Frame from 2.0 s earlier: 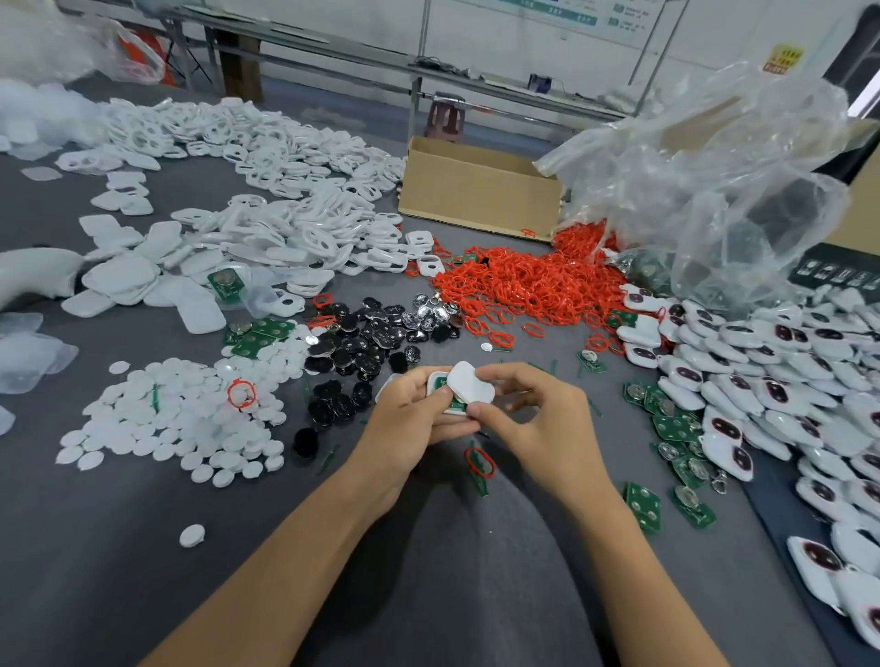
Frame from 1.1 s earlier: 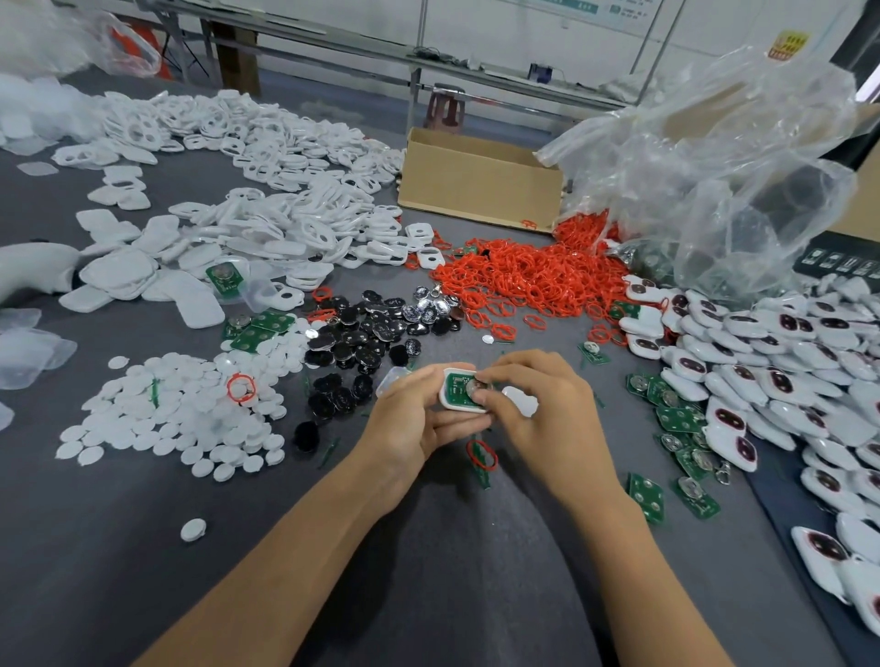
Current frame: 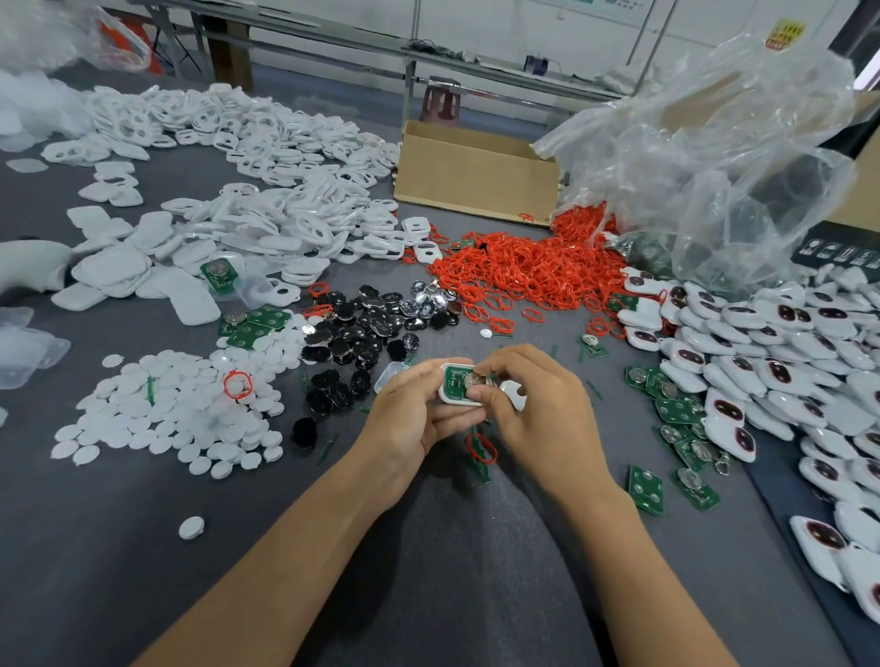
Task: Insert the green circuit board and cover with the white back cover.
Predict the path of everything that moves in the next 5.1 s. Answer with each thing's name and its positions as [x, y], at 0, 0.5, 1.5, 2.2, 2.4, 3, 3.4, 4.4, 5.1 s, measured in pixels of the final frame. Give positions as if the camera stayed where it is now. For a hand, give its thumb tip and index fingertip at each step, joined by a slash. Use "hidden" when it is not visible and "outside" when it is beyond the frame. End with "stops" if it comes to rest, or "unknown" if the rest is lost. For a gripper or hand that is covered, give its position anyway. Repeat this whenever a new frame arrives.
white casing with red-rimmed black lens: [461, 385] [459, 383] [462, 387] [461, 401] [459, 395] [457, 397] [460, 364] [477, 375] [452, 372]
white back cover: [513, 395] [513, 395] [469, 384] [464, 398] [460, 393] [457, 394] [462, 361] hidden hidden
left hand: [440, 371]/[473, 369] [460, 386]/[477, 370] [435, 352]/[473, 367] [448, 373]/[476, 382] [444, 371]/[469, 376] [451, 374]/[477, 372] [450, 361]/[460, 345] [460, 374]/[481, 344] [427, 365]/[437, 366]
right hand: [474, 386]/[477, 375] [470, 384]/[474, 372] [470, 399]/[464, 365] [453, 419]/[452, 379] [466, 380]/[459, 354] [467, 377]/[451, 368] [460, 371]/[461, 359] [470, 397]/[453, 391] [434, 392]/[455, 353]

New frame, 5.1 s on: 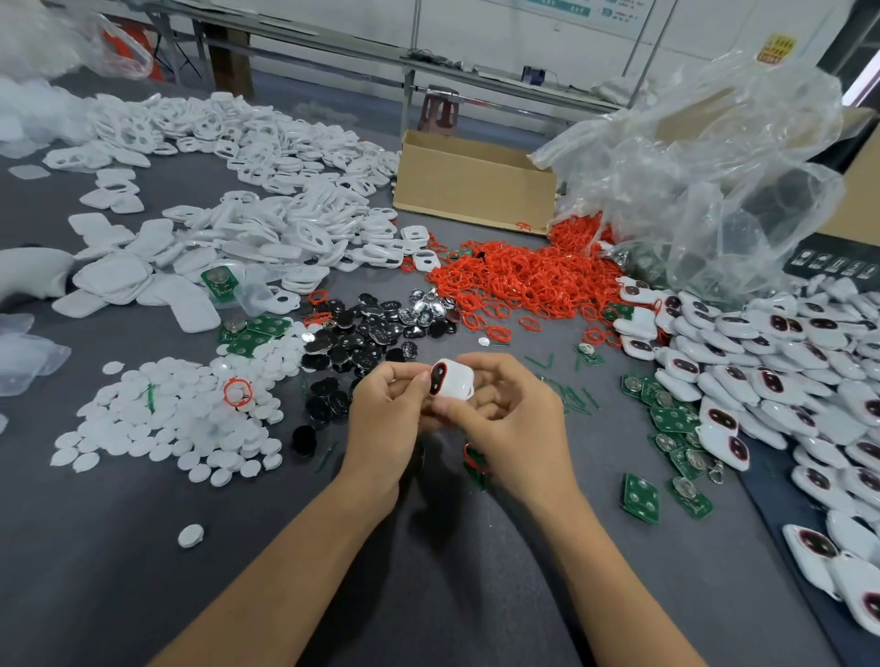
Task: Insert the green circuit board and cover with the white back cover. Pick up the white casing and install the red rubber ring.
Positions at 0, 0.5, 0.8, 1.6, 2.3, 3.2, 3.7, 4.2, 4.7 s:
white casing with red-rimmed black lens: [451, 381] [459, 382] [455, 384] [467, 397] [459, 391] hidden hidden hidden hidden
white casing with oval opening: [282, 301] [282, 301] [282, 301] [282, 301] [282, 301] [282, 301] [334, 301] [387, 300] [434, 366]
transparent bottom cover: hidden hidden hidden [254, 298] [254, 298] [254, 298] [249, 289] [316, 327] [316, 327]
left hand: [426, 374]/[436, 374] [366, 348]/[375, 340] [362, 345]/[376, 341] [438, 383]/[460, 364] [423, 375]/[447, 361] [410, 390]/[433, 363] unknown
right hand: [433, 401]/[454, 362] [451, 383]/[456, 358] [441, 397]/[446, 360] [467, 416]/[448, 392] [459, 407]/[442, 386] [535, 342]/[533, 314] [284, 304]/[283, 310] [383, 313]/[376, 293] [453, 392]/[418, 340]

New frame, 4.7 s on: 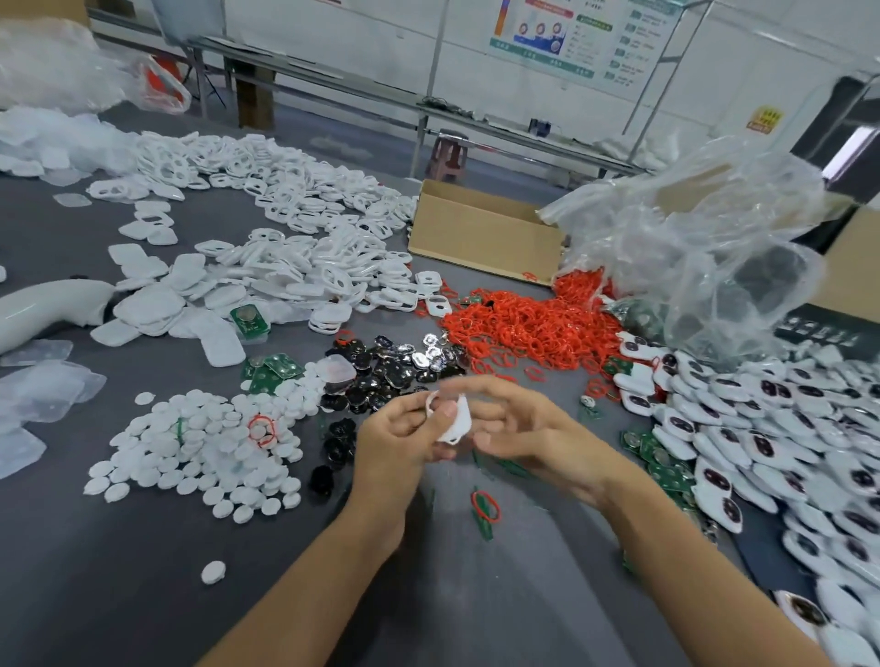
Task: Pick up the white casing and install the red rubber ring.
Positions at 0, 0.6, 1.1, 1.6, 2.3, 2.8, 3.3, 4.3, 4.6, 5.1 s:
white casing with oval opening: [450, 417] [453, 430] [459, 444] [442, 437] [438, 434] [447, 435] [463, 438] stops
red rubber ring: hidden [517, 380] [522, 399] [502, 419] [474, 432] [480, 428] [468, 426] stops
left hand: [453, 407]/[446, 397] [460, 422]/[467, 419] [465, 434]/[489, 424] [459, 416]/[473, 406] [472, 420]/[471, 420] [469, 428]/[477, 416] [475, 444]/[482, 415] [470, 417]/[494, 417] [461, 414]/[480, 418] [463, 412]/[487, 421]
right hand: [468, 444]/[437, 392] [521, 384]/[517, 385] [530, 405]/[524, 403] [513, 413]/[499, 414] [485, 424]/[480, 427] [492, 422]/[490, 425] [484, 424]/[478, 421] [482, 423]/[485, 416] [490, 416]/[481, 413] [489, 418]/[479, 412]

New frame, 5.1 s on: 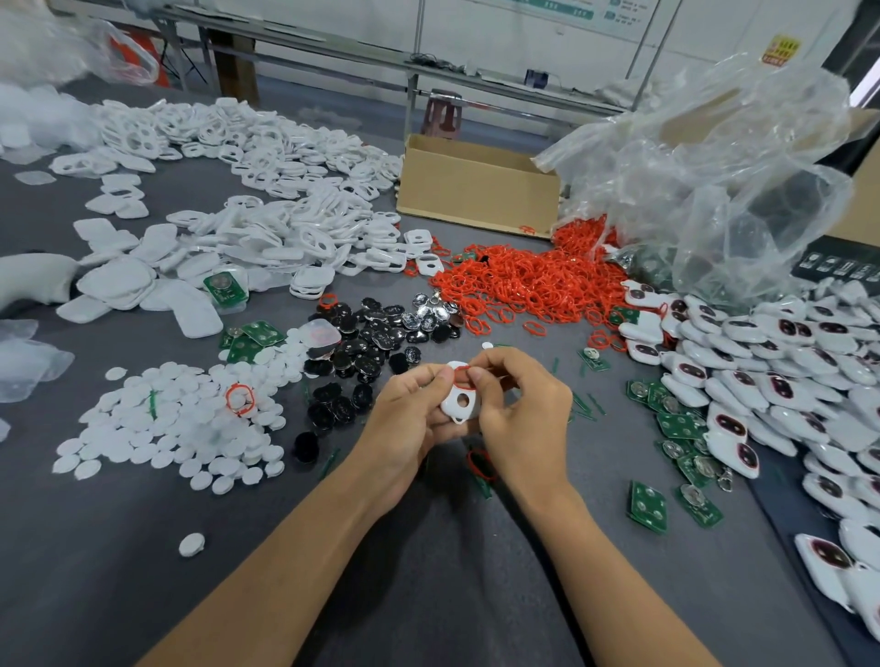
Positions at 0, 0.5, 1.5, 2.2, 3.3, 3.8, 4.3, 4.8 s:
right hand: [481, 372]/[470, 366] [470, 379]/[477, 361] [468, 384]/[461, 381] [472, 375]/[466, 367] [479, 374]/[472, 376] [465, 379]/[458, 365] stops

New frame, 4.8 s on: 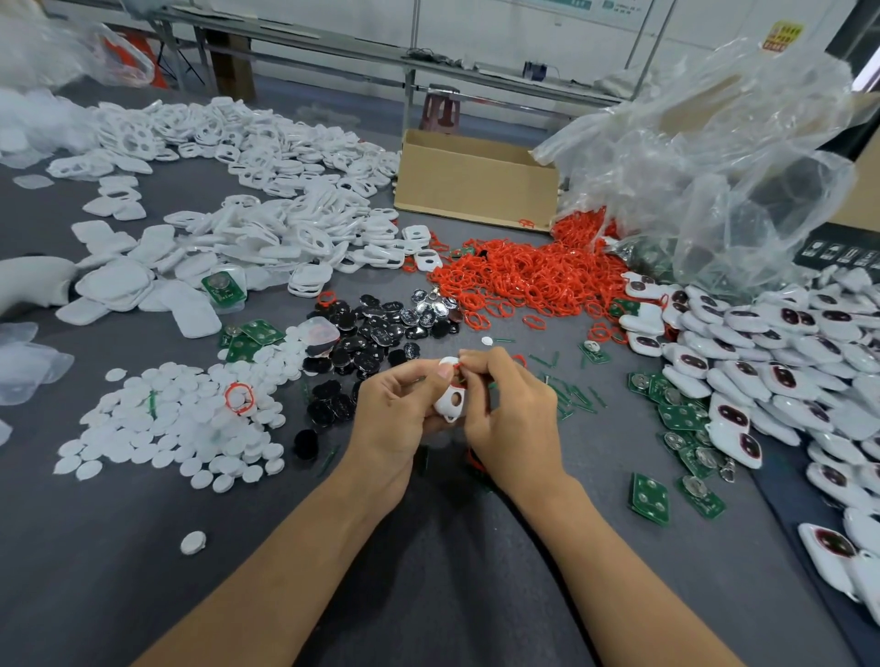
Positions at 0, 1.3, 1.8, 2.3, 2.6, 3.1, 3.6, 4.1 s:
red rubber ring: [457, 375] hidden [468, 394] [458, 377] [458, 367] [446, 391] [435, 390] [453, 393]
black oval lens: hidden hidden hidden hidden hidden hidden [436, 331] [488, 346]
left hand: [451, 366]/[467, 367] [453, 372]/[466, 375] [454, 378]/[469, 380] [456, 378]/[470, 369] [449, 384]/[452, 358] [444, 385]/[448, 379] [434, 386]/[431, 380] [454, 393]/[437, 383]
right hand: [470, 371]/[467, 371] [472, 378]/[465, 382] [471, 382]/[457, 371] [472, 377]/[460, 371] [462, 363]/[459, 361] [448, 337]/[435, 328] [446, 326]/[438, 327] [501, 344]/[495, 350]

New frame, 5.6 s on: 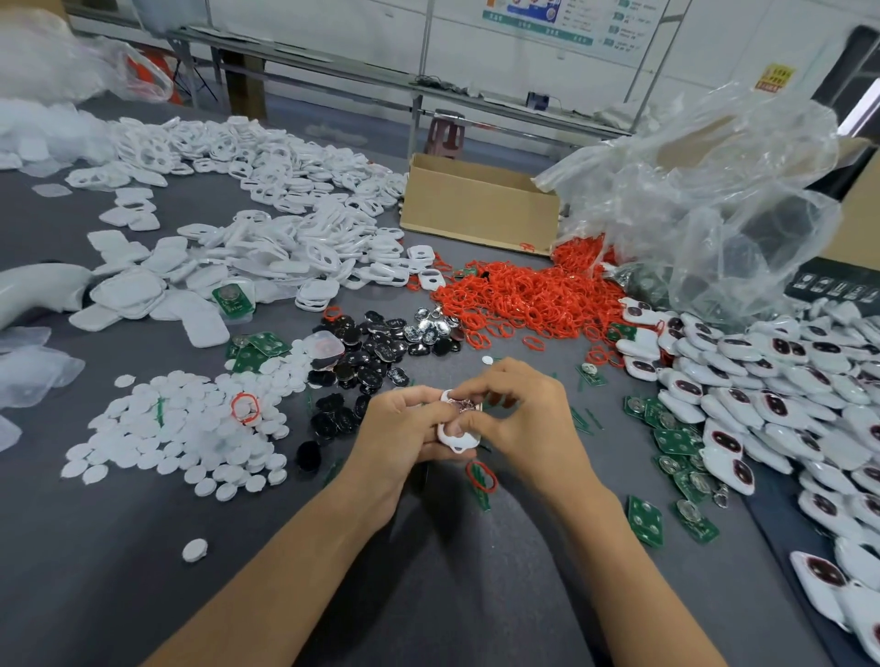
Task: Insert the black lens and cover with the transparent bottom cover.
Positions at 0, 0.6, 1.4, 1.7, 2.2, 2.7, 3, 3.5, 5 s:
white casing with oval opening: [458, 424] [448, 425] [461, 403] [438, 391] [437, 393] [436, 397] [437, 398] [438, 397] hidden
black oval lens: [463, 407] [457, 402] [449, 396] [428, 385] [430, 388] [433, 390] [433, 391] [430, 392] hidden
left hand: [458, 413]/[469, 412] [449, 415]/[452, 397] [426, 400]/[453, 390] [433, 393]/[455, 383] [435, 392]/[459, 387] [437, 395]/[459, 389] [437, 398]/[460, 388] [448, 400]/[462, 388] unknown
right hand: [447, 421]/[449, 397] [426, 372]/[401, 359] [325, 384]/[310, 387] [465, 404]/[453, 397] [457, 403]/[452, 398] [455, 402]/[453, 395] [459, 408]/[454, 393] [457, 407]/[448, 393] [314, 342]/[310, 332]

